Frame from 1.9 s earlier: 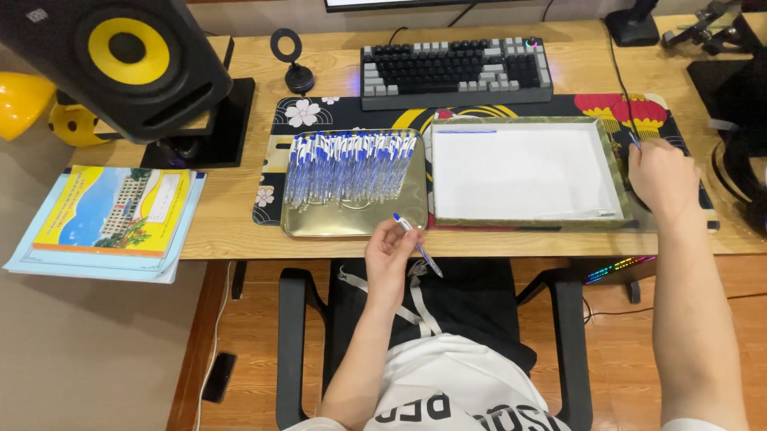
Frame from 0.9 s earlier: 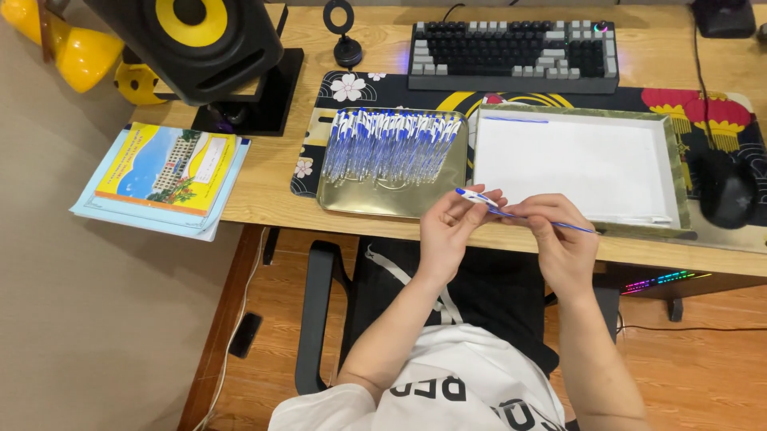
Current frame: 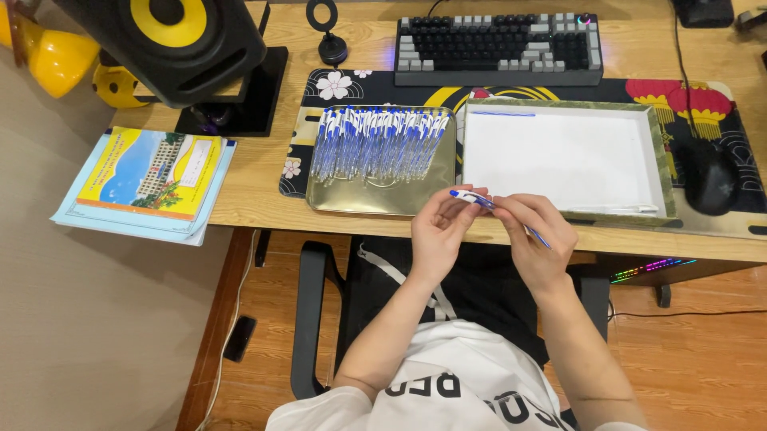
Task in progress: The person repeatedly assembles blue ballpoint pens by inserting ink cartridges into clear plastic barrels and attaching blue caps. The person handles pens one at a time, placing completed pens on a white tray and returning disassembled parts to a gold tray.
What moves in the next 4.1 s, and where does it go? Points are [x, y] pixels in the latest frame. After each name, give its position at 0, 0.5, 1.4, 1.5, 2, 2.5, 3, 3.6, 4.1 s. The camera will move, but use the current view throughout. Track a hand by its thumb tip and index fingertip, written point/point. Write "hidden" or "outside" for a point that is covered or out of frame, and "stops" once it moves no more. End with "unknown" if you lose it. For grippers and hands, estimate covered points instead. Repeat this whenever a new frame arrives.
thin blue ink refill: [527, 229] [531, 220] [526, 233] [525, 235] [570, 209] [611, 185] [547, 190] [483, 194] [485, 194]
clear pen barrel with white clip: [484, 202] [480, 207] [476, 209] [477, 209] [486, 212] [455, 231] [452, 232] [448, 227] [446, 226]
blue pen plunger cap: [454, 194] [454, 195] [489, 209] [491, 209] [503, 208] [553, 175] [512, 187] [466, 202] hidden
left hand: [479, 207]/[472, 185] [476, 208]/[470, 189] [484, 214]/[484, 200] [485, 216]/[485, 203] [486, 218]/[494, 197] [481, 219]/[480, 221] [474, 220]/[476, 223] [472, 216]/[474, 220] [468, 213]/[471, 215]
right hand: [494, 207]/[493, 204] [499, 207]/[491, 215] [502, 209]/[491, 199] [487, 209]/[484, 202] [508, 202]/[502, 199] [576, 180]/[568, 170] [520, 194]/[519, 187] [472, 208]/[463, 198] [469, 207]/[466, 204]

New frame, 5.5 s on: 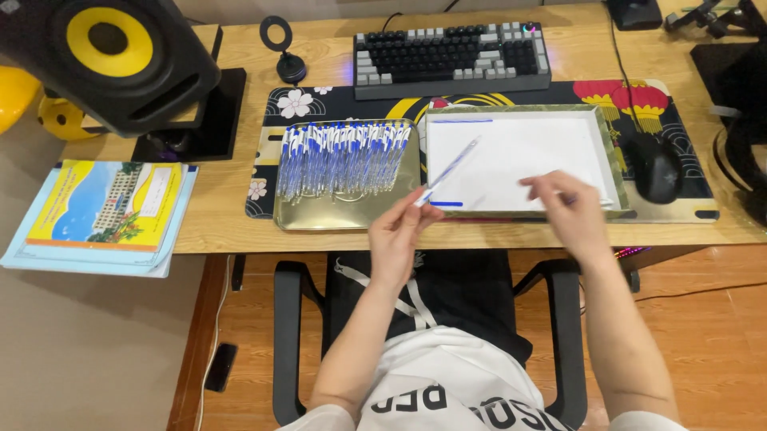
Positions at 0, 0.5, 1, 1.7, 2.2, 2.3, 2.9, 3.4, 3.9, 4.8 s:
thin blue ink refill: [568, 200] [505, 173] [620, 87] [574, 168] [575, 145] [578, 141] [573, 160] [571, 177] [565, 185] [501, 136]
clear pen barrel with white clip: [448, 171] [457, 162] [557, 65] [551, 186] [539, 154] [542, 159] [558, 180] [562, 203] [562, 211] [562, 209]
thin blue ink refill: [447, 174] [450, 174] [436, 180] [415, 179] [414, 176] [412, 178] [415, 177] [415, 181] [413, 178] [453, 176]
small metal spring: hidden hidden [443, 162] [419, 162] [416, 158] [415, 162] [418, 161] [417, 165] [416, 162] [465, 151]
left hand: [417, 207]/[419, 188] [436, 208]/[437, 190] [428, 206]/[430, 195] [411, 204]/[413, 194] [410, 203]/[413, 192] [410, 203]/[412, 192] [411, 203]/[414, 193] [411, 203]/[412, 192] [411, 202]/[412, 191] [442, 208]/[444, 197]
right hand: [534, 180]/[521, 187] [457, 181]/[453, 176] [548, 74]/[552, 73] [571, 183]/[567, 189] [555, 158]/[546, 160] [558, 156]/[549, 159] [568, 179]/[566, 179] [564, 203]/[565, 196] [557, 208]/[555, 202] [469, 144]/[464, 147]

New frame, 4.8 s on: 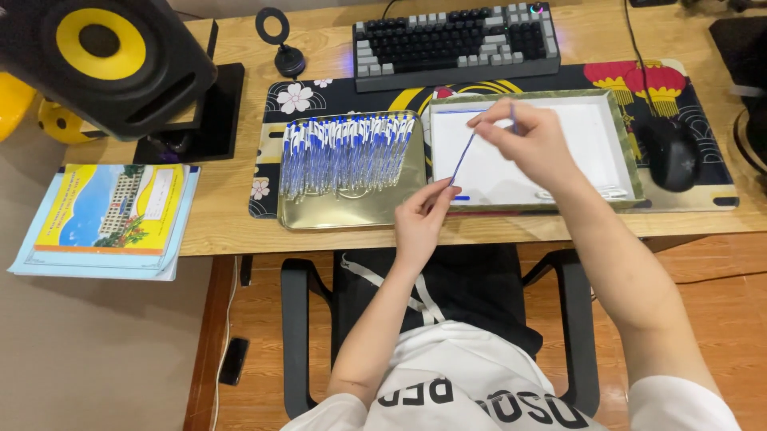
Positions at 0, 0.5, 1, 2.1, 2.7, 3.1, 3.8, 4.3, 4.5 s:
thin blue ink refill: [513, 115] [581, 105] hidden hidden [500, 102] [486, 117] [463, 112] stops
thin blue ink refill: [463, 158] [440, 156] [442, 157] [453, 109] [458, 101] stops
left hand: [451, 192]/[453, 181] [437, 195]/[440, 184] [436, 197]/[439, 185] [442, 193]/[445, 179] [443, 198]/[456, 190] [444, 197]/[458, 191] [403, 179]/[405, 172] [404, 178]/[398, 173] [405, 179]/[397, 177]
right hand: [479, 124]/[474, 127] [589, 111]/[603, 108] [600, 105]/[623, 89] [484, 110]/[483, 109] [503, 109]/[503, 123] [482, 120]/[480, 113] [474, 122]/[467, 111] stops

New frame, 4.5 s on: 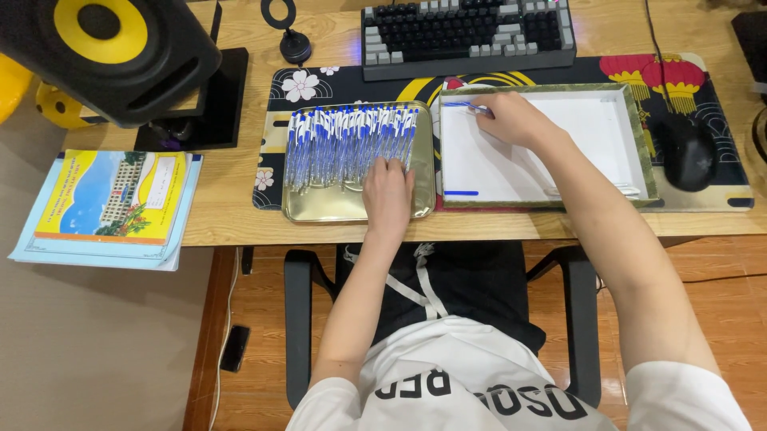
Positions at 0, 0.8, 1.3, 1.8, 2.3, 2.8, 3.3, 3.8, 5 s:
thin blue ink refill: [472, 107] [506, 145] [538, 183] [516, 223] [498, 229] [498, 219] [501, 197] [538, 183] [458, 154]
clear pen barrel with white clip: hidden [444, 192] [432, 198] [452, 200] [456, 201] [452, 203] [451, 211] [432, 220] [423, 205]
blue pen plunger cap: hidden [468, 171] [410, 164] [420, 183] [427, 193] [426, 194] [470, 194] [479, 188] [454, 188]
left hand: [410, 176]/[402, 175] [443, 205]/[445, 177] [426, 188]/[438, 170] [446, 200]/[440, 175] [444, 205]/[436, 187] [447, 204]/[436, 186] [466, 207]/[459, 190] [455, 205]/[454, 207] [424, 203]/[431, 196]
right hand: [479, 117]/[474, 104] [440, 192]/[432, 182] [543, 171]/[506, 187] [475, 212]/[476, 206] [463, 201]/[461, 201] [461, 207]/[458, 204] [477, 198]/[462, 189] [487, 181]/[482, 180] [449, 168]/[443, 181]

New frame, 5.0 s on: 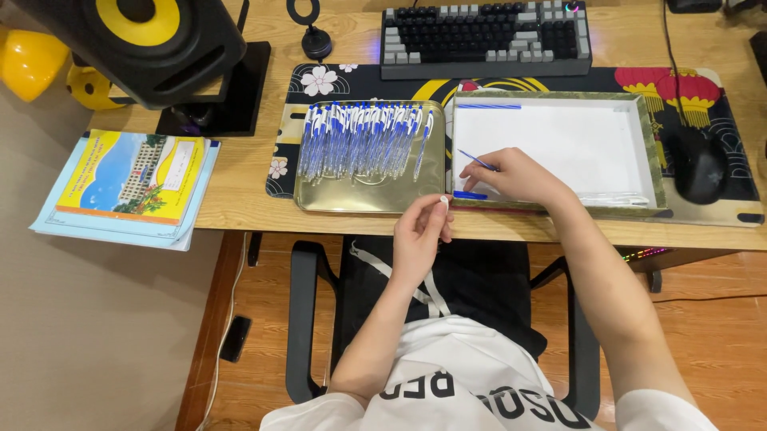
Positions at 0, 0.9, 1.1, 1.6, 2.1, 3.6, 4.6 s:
thin blue ink refill: [478, 160] [492, 213] [505, 213] [654, 130] [627, 133] [596, 93] [619, 109]
clear pen barrel with white clip: [442, 207] [472, 200] [484, 185] [615, 98] [616, 129] [613, 182] [613, 182]
thin blue ink refill: hidden [470, 201] [478, 186] [508, 188] [493, 184] [490, 177] [471, 171]
small metal spring: hidden hidden hidden [513, 172] [491, 166] [563, 98] [620, 111]
left hand: [442, 207]/[449, 200] [419, 192]/[422, 187] [433, 191]/[437, 187] [480, 217]/[488, 209] [468, 214]/[473, 204] [464, 211]/[469, 203] [449, 208]/[455, 201]
right hand: [468, 174]/[462, 186] [457, 210]/[449, 201] [461, 202]/[462, 186] [580, 122]/[584, 115] [622, 147]/[618, 153] [562, 102]/[565, 105] [629, 116]/[644, 116]

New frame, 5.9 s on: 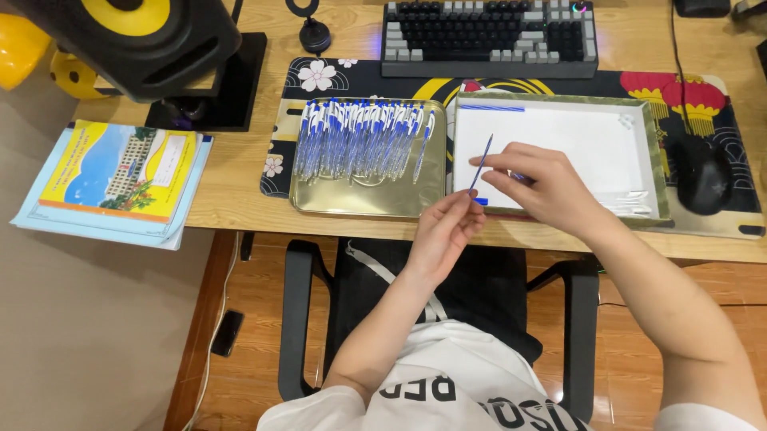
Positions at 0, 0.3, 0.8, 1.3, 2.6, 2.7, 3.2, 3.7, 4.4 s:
thin blue ink refill: [518, 177] [507, 110] [501, 106] [495, 102] [507, 219] [510, 224] [526, 245] [516, 234] [494, 251]
thin blue ink refill: [481, 164] [477, 108] [470, 107] [486, 103] stops
blue and white ballpoint pen: hidden hidden hidden hidden [472, 227] [466, 232] [466, 239] [461, 239] [447, 226]
left hand: [466, 198]/[475, 189] [447, 200]/[465, 187] [427, 201]/[446, 195] [416, 163]/[414, 156] [467, 236]/[475, 222] [466, 241]/[470, 226] [472, 239]/[479, 230] [469, 238]/[475, 234] [453, 229]/[444, 203]
right hand: [484, 169]/[473, 163] [502, 117]/[503, 113] [493, 109]/[495, 105] [492, 106]/[494, 101] [476, 227]/[468, 200] [504, 222]/[484, 204] [550, 221]/[501, 250] [495, 232]/[480, 233] [466, 232]/[458, 229]

